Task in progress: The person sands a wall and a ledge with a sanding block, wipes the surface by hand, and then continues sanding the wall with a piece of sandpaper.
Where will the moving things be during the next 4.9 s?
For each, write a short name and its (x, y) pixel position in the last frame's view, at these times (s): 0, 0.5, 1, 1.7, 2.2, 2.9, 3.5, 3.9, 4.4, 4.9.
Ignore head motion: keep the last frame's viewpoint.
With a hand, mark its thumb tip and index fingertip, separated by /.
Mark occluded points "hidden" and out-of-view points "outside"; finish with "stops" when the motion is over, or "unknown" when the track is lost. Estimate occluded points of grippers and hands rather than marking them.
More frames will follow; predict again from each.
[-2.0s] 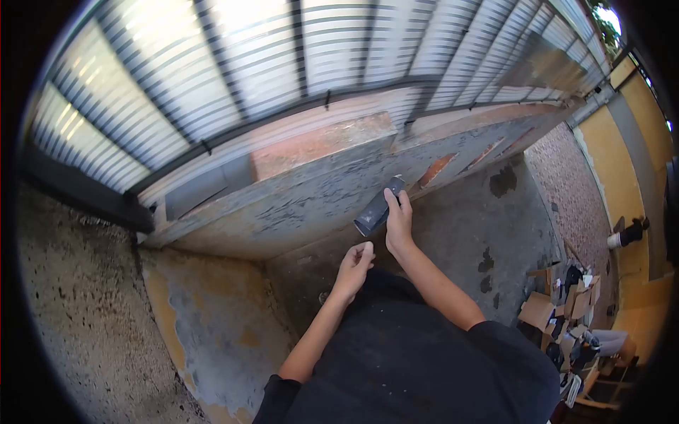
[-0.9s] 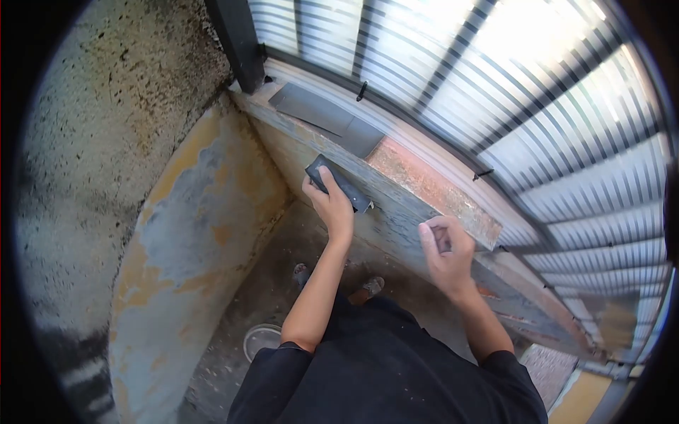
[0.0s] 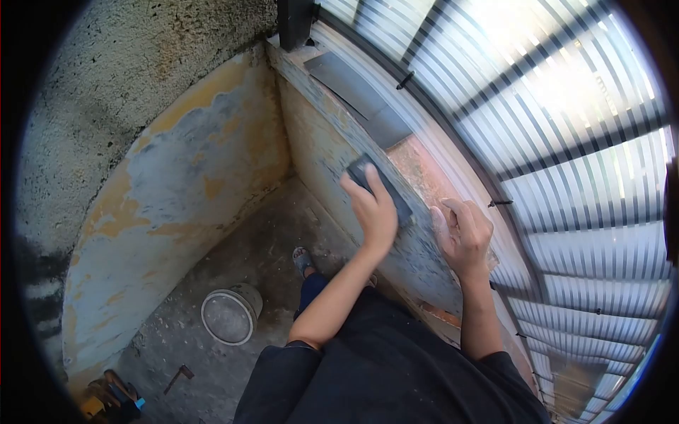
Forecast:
dark gray sanding block: (380, 189) (382, 194) (404, 222) (415, 224) (390, 194) (377, 180) (369, 164) (350, 149) (346, 142) (318, 111)
left hand: (372, 168)/(353, 168) (375, 173)/(360, 177) (394, 195)/(379, 199) (411, 202)/(395, 203) (387, 175)/(373, 180) (373, 162)/(360, 169) (351, 129)/(338, 132) (335, 121)/(326, 128) (338, 118)/(331, 127) (311, 88)/(303, 103)
right hand: (435, 212)/(446, 204) (440, 212)/(447, 206) (440, 209)/(446, 205) (446, 206)/(452, 203) (449, 206)/(454, 203) (446, 207)/(453, 203) (420, 194)/(426, 183) (362, 131)/(359, 102) (356, 122)/(356, 97) (357, 128)/(359, 104)

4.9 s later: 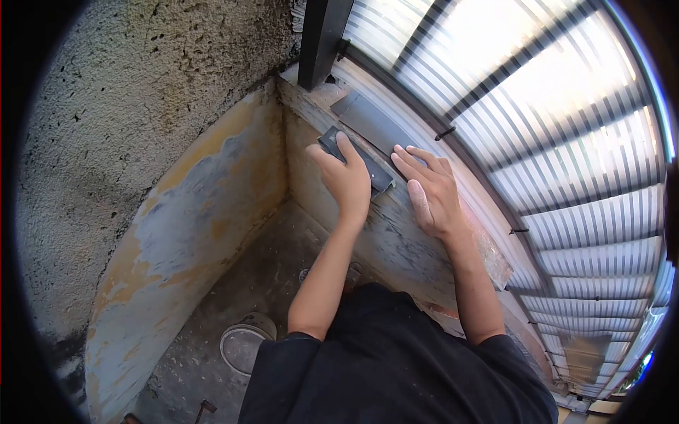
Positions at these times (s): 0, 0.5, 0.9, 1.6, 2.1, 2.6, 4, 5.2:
dark gray sanding block: (355, 161) (384, 188) (385, 188) (387, 191) (374, 173) (395, 197) (383, 196) (392, 200)
left hand: (348, 138)/(335, 150) (381, 162)/(364, 169) (381, 162)/(364, 170) (379, 160)/(362, 167) (366, 146)/(353, 156) (386, 169)/(369, 172) (372, 174)/(359, 179) (382, 176)/(367, 177)

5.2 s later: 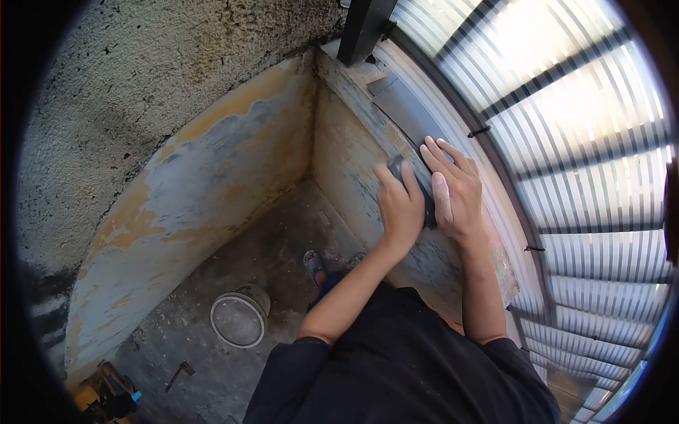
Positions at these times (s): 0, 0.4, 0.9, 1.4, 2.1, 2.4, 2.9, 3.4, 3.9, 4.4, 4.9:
dark gray sanding block: (414, 191) (413, 189) (408, 178) (376, 134) (415, 179) (417, 185) (414, 182) (380, 139) (389, 146) (415, 183) (419, 191)
left hand: (408, 163)/(392, 163) (410, 162)/(396, 164) (399, 147)/(387, 152) (365, 106)/(353, 115) (409, 147)/(394, 152) (411, 153)/(398, 157) (406, 151)/(393, 156) (371, 115)/(359, 123) (375, 116)/(365, 126) (411, 155)/(396, 158) (416, 163)/(403, 169)

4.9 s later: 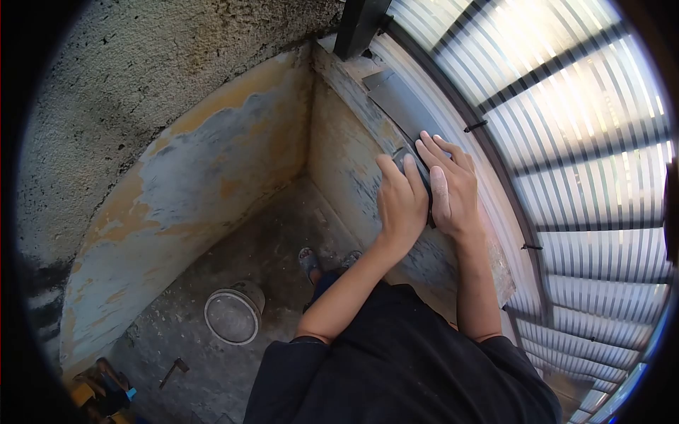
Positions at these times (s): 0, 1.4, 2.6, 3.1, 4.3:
dark gray sanding block: (414, 185) (380, 135) (401, 162) (358, 121) (376, 152)
left hand: (411, 157)/(398, 164) (368, 103)/(357, 113) (391, 131)/(379, 138) (346, 90)/(336, 100) (363, 126)/(353, 128)

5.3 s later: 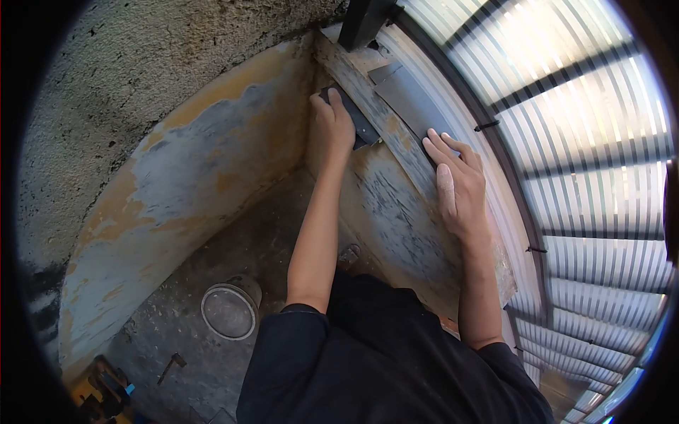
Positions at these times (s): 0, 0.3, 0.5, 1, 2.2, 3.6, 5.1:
dark gray sanding block: (349, 118) (396, 174) (359, 127) (378, 148) (383, 159) (403, 188) (410, 199)
left hand: (332, 89)/(328, 95) (379, 142)/(376, 143) (341, 101)/(338, 109) (365, 130)/(360, 134) (373, 133)/(367, 139) (394, 163)/(386, 167) (398, 170)/(391, 176)

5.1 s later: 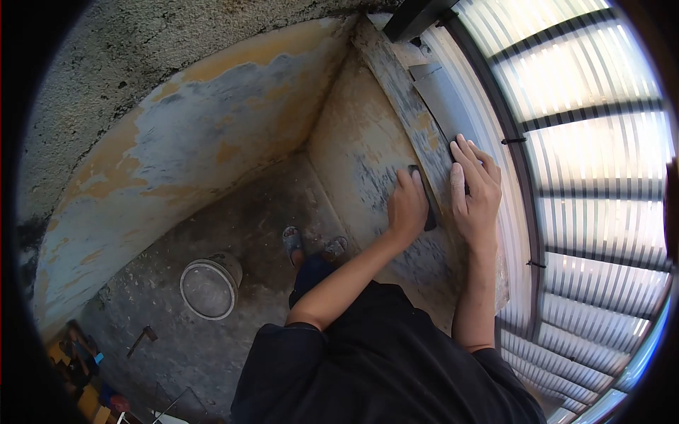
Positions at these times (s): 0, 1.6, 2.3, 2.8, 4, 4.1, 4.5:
dark gray sanding block: (422, 198) (403, 169) (382, 202) (389, 202) (378, 202) stops
left hand: (416, 168)/(407, 172) (396, 141)/(388, 142) (365, 172)/(376, 173) (364, 177)/(389, 183) (352, 194)/(355, 193) (352, 199)/(352, 192) (354, 203)/(361, 184)
right hand: (456, 166)/(457, 145) (456, 169)/(459, 145) (449, 218)/(466, 199) (385, 239)/(410, 211) (379, 210)/(396, 209) (386, 214)/(398, 211) (389, 215)/(400, 216)

